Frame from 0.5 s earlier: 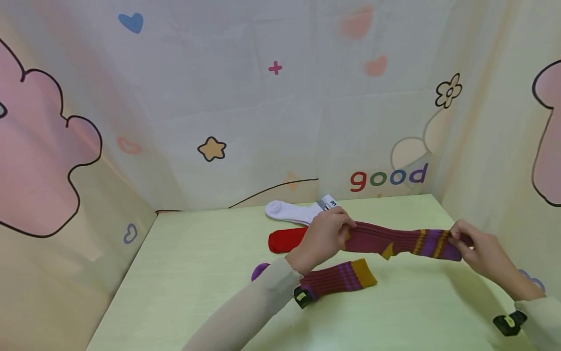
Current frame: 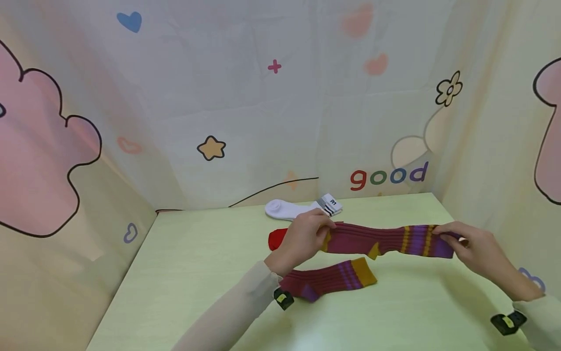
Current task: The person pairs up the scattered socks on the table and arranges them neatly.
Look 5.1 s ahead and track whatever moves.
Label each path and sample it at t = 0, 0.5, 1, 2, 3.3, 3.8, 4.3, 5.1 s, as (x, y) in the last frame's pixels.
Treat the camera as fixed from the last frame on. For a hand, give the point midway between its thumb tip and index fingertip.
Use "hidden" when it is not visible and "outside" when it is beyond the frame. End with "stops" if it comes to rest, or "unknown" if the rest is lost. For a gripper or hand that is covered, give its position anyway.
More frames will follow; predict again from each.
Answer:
maroon striped sock with yellow toe and heel: (384, 240) (368, 246) (349, 252) (322, 281) (316, 305) (315, 307) (316, 307) (317, 315)
left hand: (332, 226) (312, 231) (297, 238) (271, 263) (266, 283) (267, 285) (267, 287) (267, 293)
right hand: (431, 232) (417, 236) (404, 241) (376, 265) (365, 287) (364, 289) (362, 290) (365, 295)

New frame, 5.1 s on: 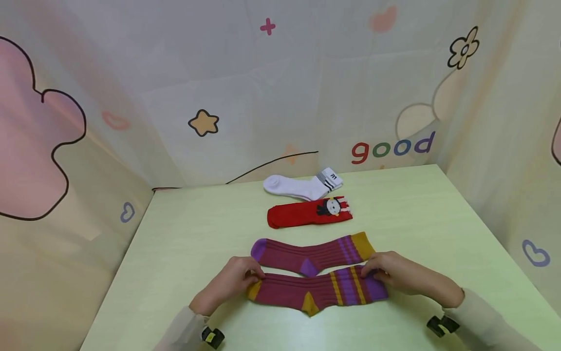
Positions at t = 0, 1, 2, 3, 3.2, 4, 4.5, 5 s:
maroon striped sock with yellow toe and heel: (316, 292) (316, 291) (316, 290) (315, 291) (315, 291) (314, 287) (315, 261) (316, 256)
left hand: (266, 271) (267, 270) (270, 271) (269, 276) (269, 276) (261, 266) (261, 248) (266, 241)
right hand: (364, 272) (363, 270) (355, 266) (355, 275) (355, 275) (364, 267) (365, 244) (361, 239)

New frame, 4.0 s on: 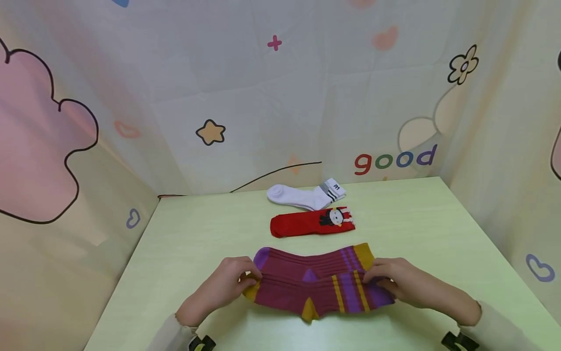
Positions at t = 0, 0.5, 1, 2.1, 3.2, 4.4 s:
maroon striped sock with yellow toe and heel: (316, 295) (317, 270) (319, 265) stops
left hand: (263, 274) (264, 255) (269, 248) (272, 248) (278, 251) (279, 261)
right hand: (366, 277) (368, 254) (363, 248) (358, 249) (353, 248) (348, 261)

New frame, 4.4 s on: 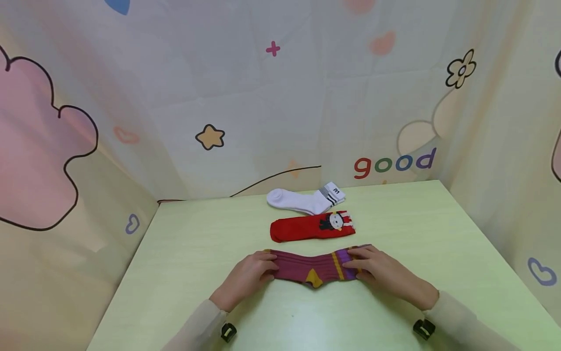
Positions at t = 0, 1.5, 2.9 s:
maroon striped sock with yellow toe and heel: (316, 267) (316, 249) (314, 250)
left hand: (279, 266) (283, 251) (255, 213)

